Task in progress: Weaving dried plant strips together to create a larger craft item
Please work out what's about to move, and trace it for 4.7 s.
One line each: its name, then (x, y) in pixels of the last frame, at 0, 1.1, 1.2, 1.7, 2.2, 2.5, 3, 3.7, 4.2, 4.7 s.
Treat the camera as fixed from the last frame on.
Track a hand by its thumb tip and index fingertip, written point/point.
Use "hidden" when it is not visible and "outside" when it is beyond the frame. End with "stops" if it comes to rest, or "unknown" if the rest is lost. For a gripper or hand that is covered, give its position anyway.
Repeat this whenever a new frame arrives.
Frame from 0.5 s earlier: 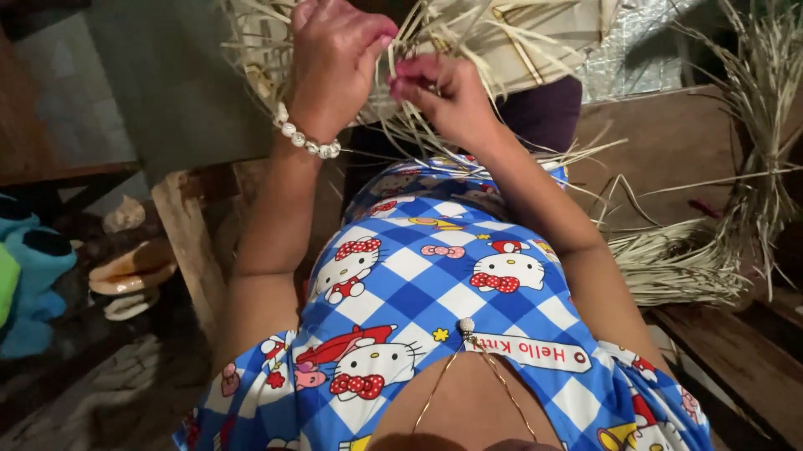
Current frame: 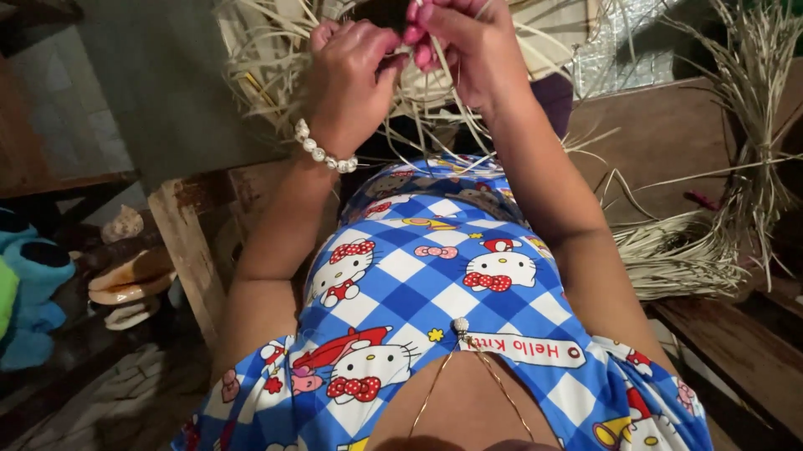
partly woven dried plant strip craft: (408, 53) (420, 37) (423, 40) (424, 50) (420, 58) (421, 52) (431, 47) (462, 70) (460, 53) (464, 29)
left hand: (401, 60)/(399, 43) (414, 31)/(416, 19) (417, 34)/(420, 24) (411, 42)/(418, 28) (416, 54)/(420, 43) (402, 45)/(409, 25) (431, 53)/(419, 49) (474, 98)/(476, 87) (456, 52)/(459, 57) (465, 24)/(465, 12)
right hand: (419, 15)/(413, 18) (438, 60)/(446, 62) (428, 88)/(432, 85) (519, 62)/(521, 60) (420, 75)/(417, 81) (442, 79)/(434, 87) outside (482, 98)/(487, 92) (488, 43)/(480, 53) unknown

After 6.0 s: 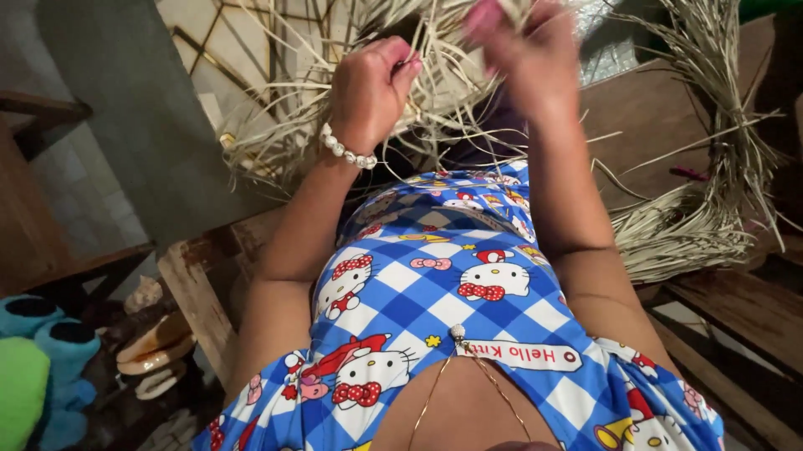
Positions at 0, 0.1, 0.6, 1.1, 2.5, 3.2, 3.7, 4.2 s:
partly woven dried plant strip craft: (420, 63) (421, 63) (401, 50) (407, 52) (424, 29) (429, 17) (421, 30) (423, 34)
left hand: (419, 65)/(411, 68) (418, 62)/(415, 63) (393, 59)/(398, 45) (405, 57)/(397, 44) (423, 33)/(420, 33) (417, 24)/(419, 14) (403, 27)/(404, 27) (420, 49)/(419, 44)
right hand: (466, 20)/(481, 43) (442, 71)/(440, 76) (401, 81)/(399, 74) (414, 18)/(407, 22) (439, 79)/(456, 63) (433, 56)/(435, 56) (431, 41)/(428, 45) (437, 12)/(436, 15)

